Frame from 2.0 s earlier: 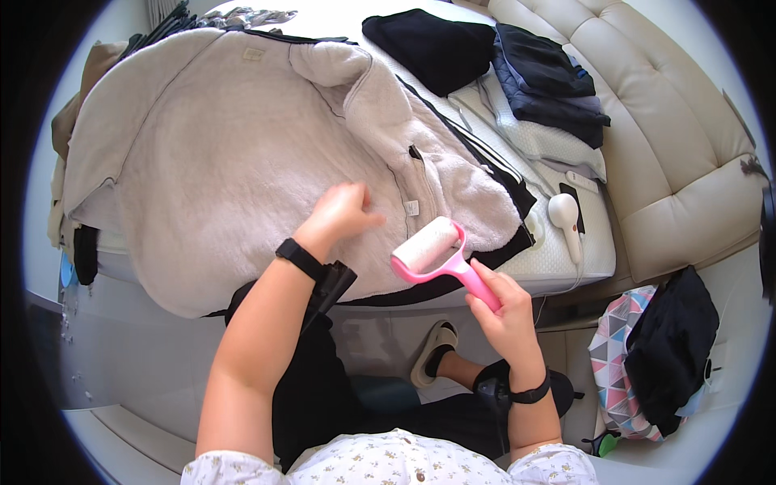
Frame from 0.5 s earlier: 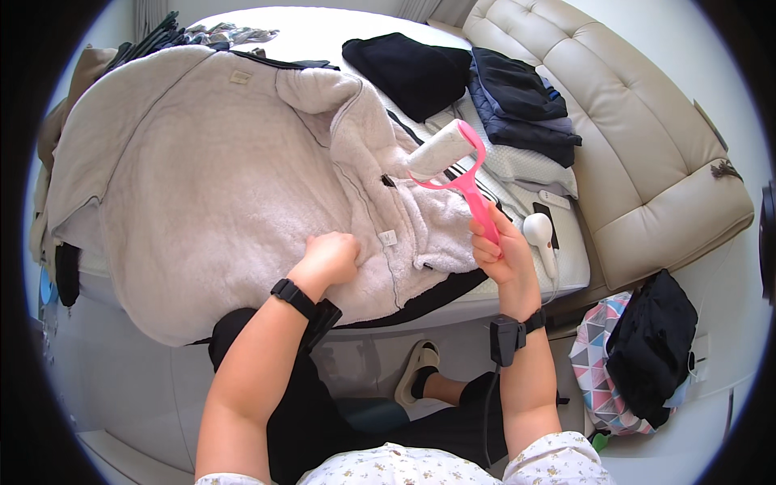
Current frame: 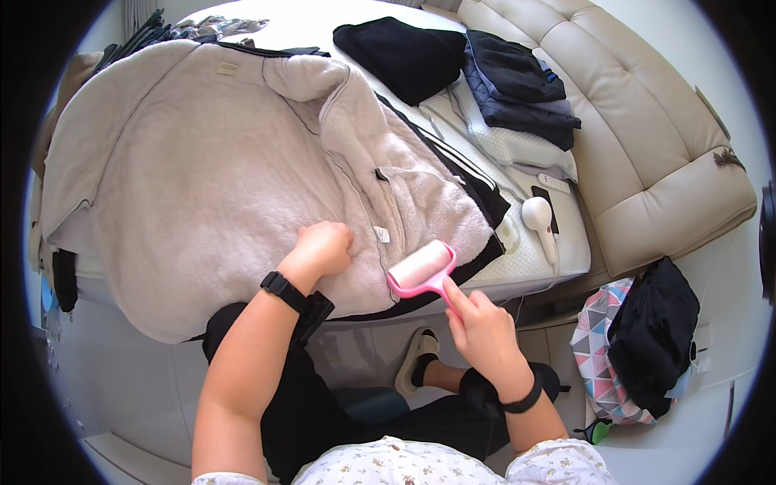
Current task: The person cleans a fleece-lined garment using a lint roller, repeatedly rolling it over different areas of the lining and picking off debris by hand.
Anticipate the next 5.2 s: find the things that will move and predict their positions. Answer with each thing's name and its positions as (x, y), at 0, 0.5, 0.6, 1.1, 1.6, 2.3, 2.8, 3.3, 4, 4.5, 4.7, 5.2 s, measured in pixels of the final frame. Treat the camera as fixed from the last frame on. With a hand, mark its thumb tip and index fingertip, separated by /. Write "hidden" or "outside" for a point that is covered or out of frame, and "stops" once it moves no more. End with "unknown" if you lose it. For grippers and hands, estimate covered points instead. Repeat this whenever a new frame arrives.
pink lint roller: (428, 278) (400, 172) (423, 136) (454, 206) (441, 209) (498, 194) (439, 165) (445, 212) (442, 217) (490, 258) (530, 258) (484, 236)
left hand: (342, 249)/(340, 248) (341, 253)/(342, 252) (341, 251)/(340, 250) (390, 276)/(418, 245) (388, 284)/(414, 255) (384, 286)/(411, 257) (384, 289)/(414, 256) (385, 294)/(414, 256) (375, 298)/(404, 259) (378, 300)/(406, 262) (379, 297)/(404, 262) (438, 316)/(460, 282)
right hand: (446, 301)/(444, 266) (423, 186)/(428, 167) (438, 158)/(445, 140) (485, 222)/(473, 193) (475, 223)/(461, 200) (538, 218)/(521, 184) (475, 184)/(460, 156) (477, 223)/(465, 200) (483, 233)/(472, 207) (522, 271)/(508, 249) (559, 272)/(548, 247) (518, 255)/(509, 228)

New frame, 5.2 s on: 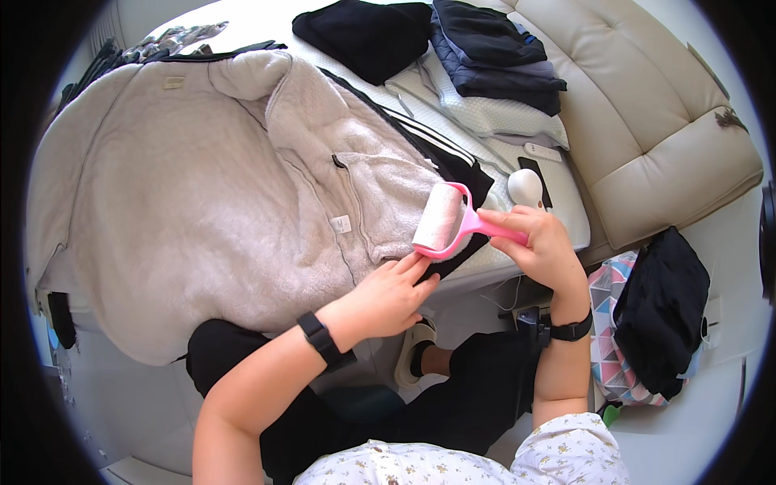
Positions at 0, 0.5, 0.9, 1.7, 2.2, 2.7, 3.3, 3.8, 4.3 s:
pink lint roller: (456, 222) (410, 160) (451, 244) (420, 178) (424, 236) (401, 196) (429, 225) (420, 225) (395, 215)
left hand: (416, 314)/(436, 275) (413, 325)/(436, 277) (460, 308)/(464, 270) (382, 294)/(395, 237) (354, 322)/(377, 260) (352, 306)/(385, 250) (351, 315)/(383, 260) stops
right hand: (497, 240)/(484, 210) (453, 201)/(452, 160) (489, 258)/(485, 234) (461, 210)/(461, 177) (477, 258)/(463, 224) (451, 232)/(441, 195) (484, 248)/(464, 216) (478, 249)/(456, 219) (446, 242)/(422, 214)

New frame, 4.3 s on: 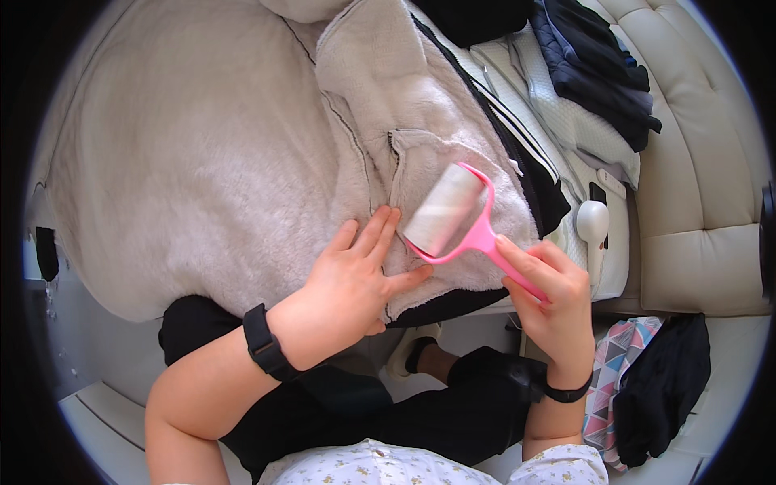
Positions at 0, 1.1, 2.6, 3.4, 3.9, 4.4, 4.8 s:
pink lint roller: (464, 224) (459, 222) (445, 223) (531, 196) (569, 306) (509, 268) (575, 294)
left hand: (373, 318)/(428, 269) (374, 316)/(427, 267) (371, 314)/(424, 266) (394, 283)/(425, 235) (380, 293)/(412, 240) (405, 329)/(445, 282) (397, 330)/(436, 281)
right hand: (513, 276)/(501, 238) (514, 277)/(505, 236) (500, 272)/(494, 233) (566, 249)/(575, 211) (598, 349)/(606, 311) (550, 300)/(554, 267) (606, 327)/(611, 301)

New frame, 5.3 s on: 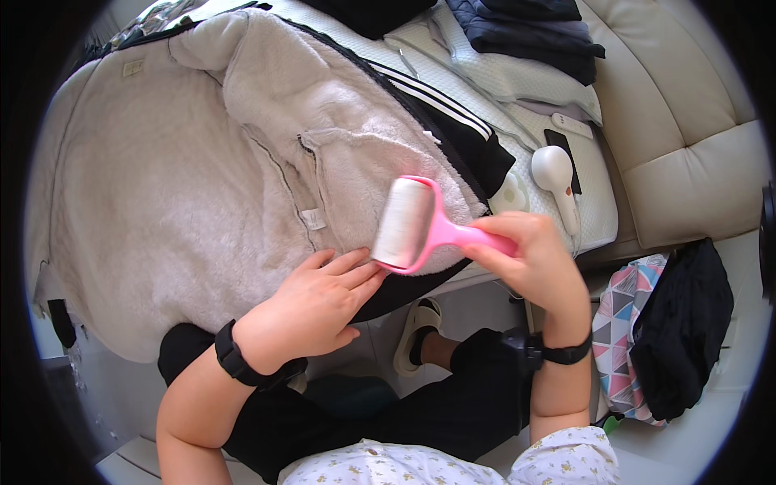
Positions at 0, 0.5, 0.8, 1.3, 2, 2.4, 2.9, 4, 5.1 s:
pink lint roller: (427, 228) (511, 217) (462, 226) (522, 158) (440, 143) (418, 154) (410, 159) (420, 151) (354, 142)
right hand: (482, 249)/(488, 231) (563, 250)/(567, 235) (509, 255)/(517, 235) (543, 233)/(544, 218) (448, 216)/(456, 204) (444, 232)/(453, 220) (440, 233)/(453, 224) (455, 221)/(468, 212) (373, 223)/(387, 211)

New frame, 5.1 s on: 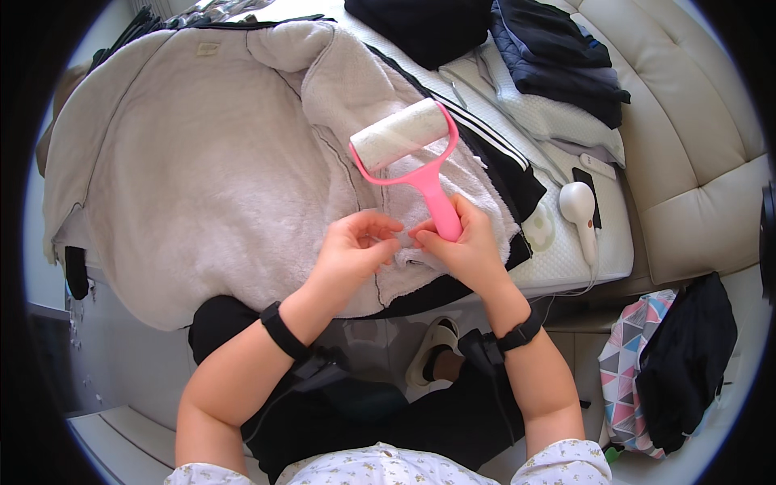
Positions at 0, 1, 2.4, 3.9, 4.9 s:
pink lint roller: (413, 158) (453, 205) (488, 206) (430, 143) (473, 228)
black jacket with beige fleece lining: (264, 172) (260, 172) (260, 172) (259, 166) (257, 158)
left hand: (393, 240)/(397, 230) (373, 257)/(393, 227) (378, 282)/(414, 241) (383, 155)/(354, 160) (365, 132)/(373, 140)
right hand: (421, 228)/(434, 220) (493, 240)/(492, 219) (520, 259)/(521, 232) (464, 179)/(439, 183) (521, 258)/(515, 229)

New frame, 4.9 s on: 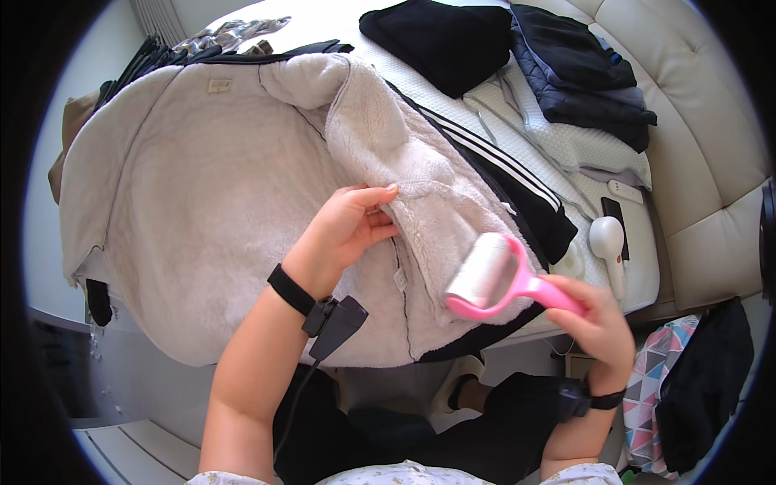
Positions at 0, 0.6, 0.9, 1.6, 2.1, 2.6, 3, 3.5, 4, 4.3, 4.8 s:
pink lint roller: (504, 280) (430, 129) (452, 123) (458, 145) (456, 173) (472, 169) (450, 153) (438, 170) (471, 176) (509, 167) (470, 210)
left hand: (393, 181)/(402, 187) (409, 174)/(405, 190) (401, 175)/(405, 187) (393, 181)/(400, 188) (400, 198)/(398, 194) (413, 230)/(396, 192) (409, 238)/(399, 196) (401, 230)/(396, 199) (403, 233)/(398, 201) (405, 229)/(400, 203) (406, 223)/(396, 211)
right hand: (552, 311)/(546, 280) (419, 196)/(446, 193) (436, 191)/(456, 180) (436, 221)/(452, 202) (412, 242)/(438, 228) (433, 231)/(449, 219) (430, 213)/(447, 208) (421, 234)/(440, 228) (452, 228)/(465, 227) (543, 202)/(533, 216) (504, 242)/(511, 234)

